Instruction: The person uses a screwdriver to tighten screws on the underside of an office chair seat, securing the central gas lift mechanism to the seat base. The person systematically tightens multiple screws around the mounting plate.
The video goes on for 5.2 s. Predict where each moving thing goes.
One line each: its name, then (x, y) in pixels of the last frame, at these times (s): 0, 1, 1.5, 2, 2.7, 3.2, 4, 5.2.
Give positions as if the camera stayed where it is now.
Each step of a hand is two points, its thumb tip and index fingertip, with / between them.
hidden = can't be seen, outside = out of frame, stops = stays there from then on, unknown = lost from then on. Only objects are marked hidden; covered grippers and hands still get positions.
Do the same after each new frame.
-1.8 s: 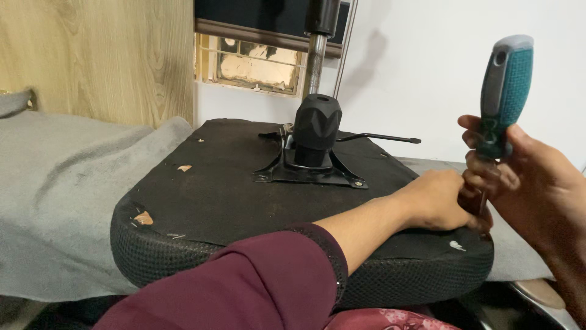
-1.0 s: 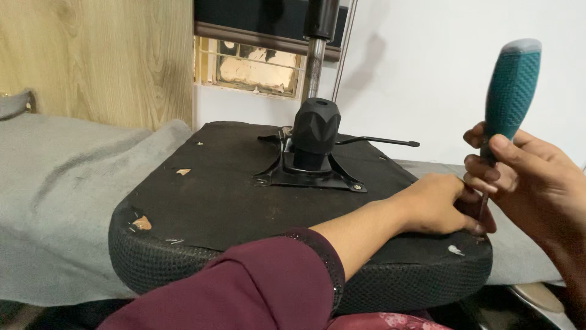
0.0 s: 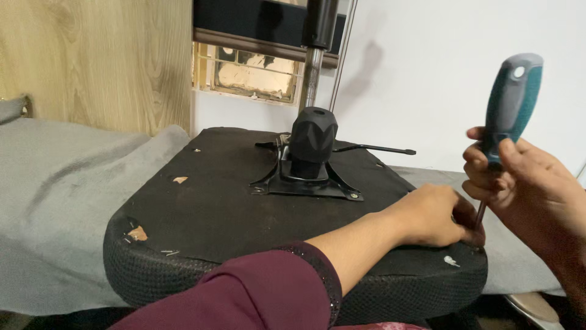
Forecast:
teal and gray screwdriver: (498, 147) (498, 152) (497, 150) (484, 154) (505, 149) (514, 154) (522, 152) (525, 150)
right hand: (504, 145)/(472, 140) (478, 159)/(478, 142) (478, 160)/(472, 148) (489, 153)/(472, 151) (497, 153)/(487, 150) (536, 151)/(497, 151) (540, 159)/(504, 136) (518, 158)/(501, 149)

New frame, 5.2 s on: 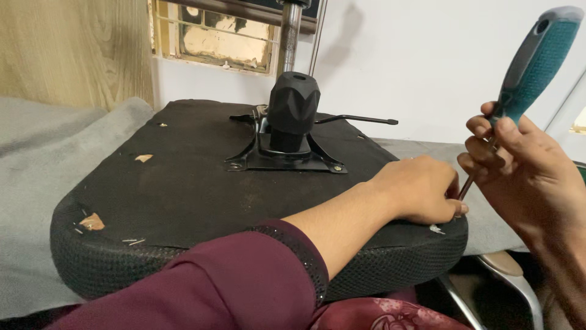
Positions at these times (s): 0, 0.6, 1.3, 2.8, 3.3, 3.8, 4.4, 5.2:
teal and gray screwdriver: (506, 113) (505, 114) (475, 115) (488, 109) (491, 108) (488, 106) (478, 113) (492, 114)
right hand: (500, 121)/(482, 114) (500, 120)/(480, 114) (493, 111)/(471, 118) (484, 107)/(447, 100) (482, 98)/(460, 105) (471, 105)/(454, 107) (486, 104)/(451, 105) (515, 116)/(470, 103)

